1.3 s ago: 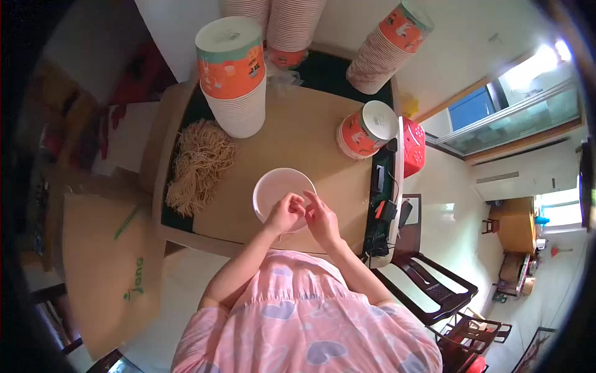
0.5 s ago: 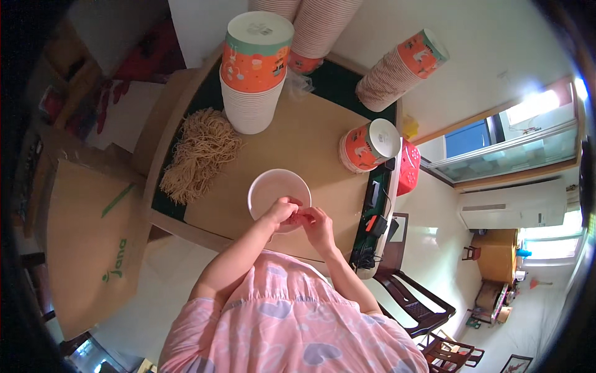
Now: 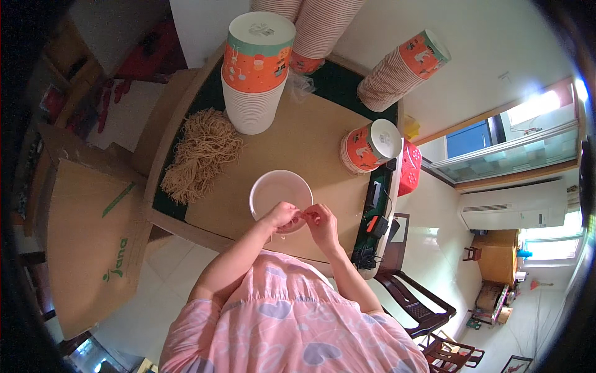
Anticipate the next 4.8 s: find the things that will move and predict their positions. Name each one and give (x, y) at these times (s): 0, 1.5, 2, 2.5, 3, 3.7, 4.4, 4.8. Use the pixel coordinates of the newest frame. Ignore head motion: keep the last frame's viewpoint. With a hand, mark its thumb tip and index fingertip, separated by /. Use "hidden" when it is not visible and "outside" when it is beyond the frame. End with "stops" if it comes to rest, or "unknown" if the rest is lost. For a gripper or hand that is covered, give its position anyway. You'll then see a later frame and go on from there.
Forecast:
orange paper bucket with white interior: (280, 199) (279, 201) (277, 221) (275, 224) stops
piece of tan twine: (297, 217) (308, 216) (310, 218) (306, 221) (304, 218) (305, 218) (299, 218) (292, 221)
left hand: (301, 211)/(301, 217) (306, 215)/(306, 215) (308, 222)/(309, 220) (304, 223)/(304, 221) (301, 219)/(302, 217) (302, 218)/(301, 217) (295, 218)/(294, 218) (288, 222)/(287, 220)
right hand: (306, 215)/(307, 211) (312, 216)/(317, 223) (313, 214)/(313, 215) (311, 219)/(307, 218) (307, 221)/(306, 218) (308, 220)/(307, 218) (305, 222)/(304, 217) (299, 223)/(298, 220)

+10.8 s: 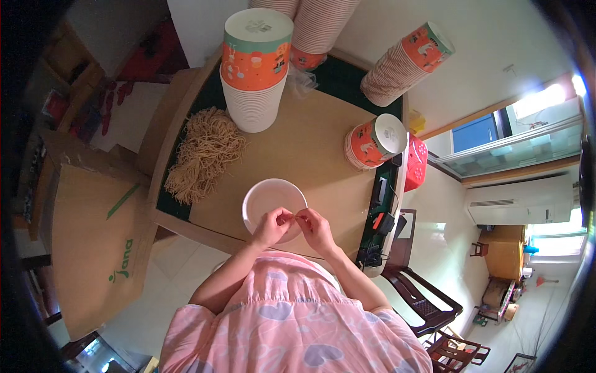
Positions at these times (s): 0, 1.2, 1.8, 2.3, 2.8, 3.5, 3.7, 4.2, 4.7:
orange paper bucket with white interior: (275, 209) (275, 209) (274, 208) (272, 212) (273, 211) (314, 195) stops
piece of tan twine: (295, 217) (290, 219) (305, 226) (316, 236) (315, 232) (287, 187) (292, 176) (300, 225) (295, 213)
left hand: (292, 219)/(292, 217) (286, 214)/(285, 216) (302, 230)/(299, 232) (316, 236)/(313, 238) (327, 255)/(325, 256) (278, 202)/(286, 186) (278, 196)/(283, 175) (297, 230)/(304, 217) (295, 241)/(299, 235)
right hand: (299, 219)/(299, 218) (299, 221)/(299, 220) (308, 223)/(308, 219) (311, 235)/(310, 226) (309, 225)/(309, 221) (319, 158)/(316, 154) (302, 222)/(294, 202) (312, 251)/(306, 246) (339, 226)/(339, 223)

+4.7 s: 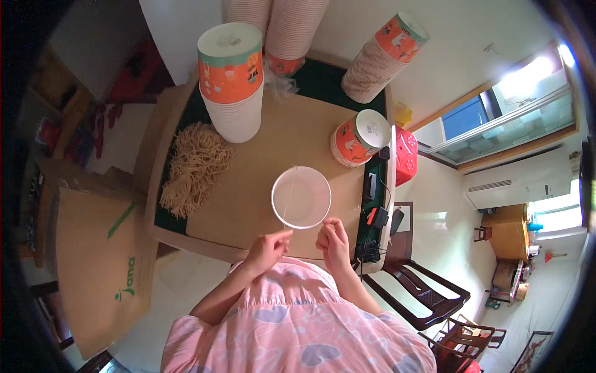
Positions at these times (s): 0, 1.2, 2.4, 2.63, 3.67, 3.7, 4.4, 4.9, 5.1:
orange paper bucket with white interior: (301, 198) (293, 193) (280, 192) (283, 199) (278, 204) stops
piece of tan twine: (285, 216) (292, 197) (295, 215) (275, 200) (269, 210) (269, 212) (301, 218) stops
left hand: (288, 244)/(292, 237) (292, 201)/(294, 197) (292, 217)/(298, 211) (303, 220)/(302, 220) (298, 222)/(294, 220) (299, 222)/(295, 219) (301, 219)/(304, 210) (304, 214)/(303, 224) (303, 214)/(301, 225)
right hand: (329, 224)/(329, 221) (308, 210)/(304, 213) (301, 215)/(295, 217) (304, 221)/(300, 224) (304, 222)/(303, 217) (305, 221)/(303, 216) (306, 222)/(306, 218) stops

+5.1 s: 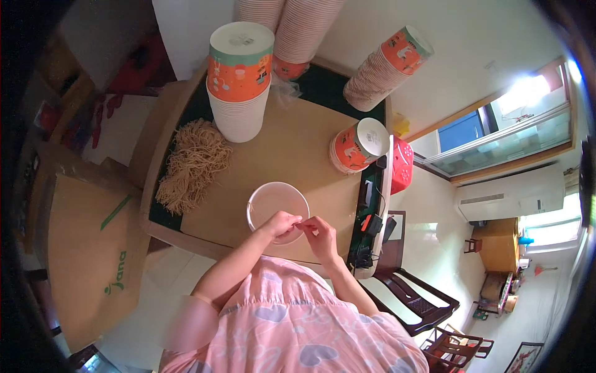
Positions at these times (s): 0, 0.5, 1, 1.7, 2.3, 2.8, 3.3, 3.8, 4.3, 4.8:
left hand: (300, 217)/(297, 228) (298, 217)/(298, 224) (299, 220)/(298, 221) (298, 228)/(297, 227) (295, 225)/(293, 224) (298, 227)/(295, 226) (297, 222)/(295, 223) (290, 225)/(289, 225) unknown

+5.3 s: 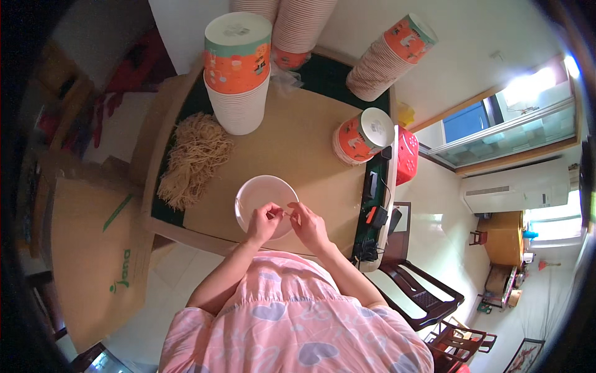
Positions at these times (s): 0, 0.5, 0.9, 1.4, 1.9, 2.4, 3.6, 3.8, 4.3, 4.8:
piece of tan twine: (285, 213) (287, 214) (286, 213) (288, 215) (289, 217) (287, 215) (288, 209) (291, 208) (289, 208) (301, 214)
left hand: (282, 212)/(281, 212) (284, 212)/(284, 212) (283, 211)/(283, 213) (284, 209)/(285, 211) (289, 217)/(286, 215) (287, 215)/(284, 214) (284, 209)/(286, 206) (287, 208)/(288, 206) (290, 204)/(286, 205) (300, 216)/(296, 218)

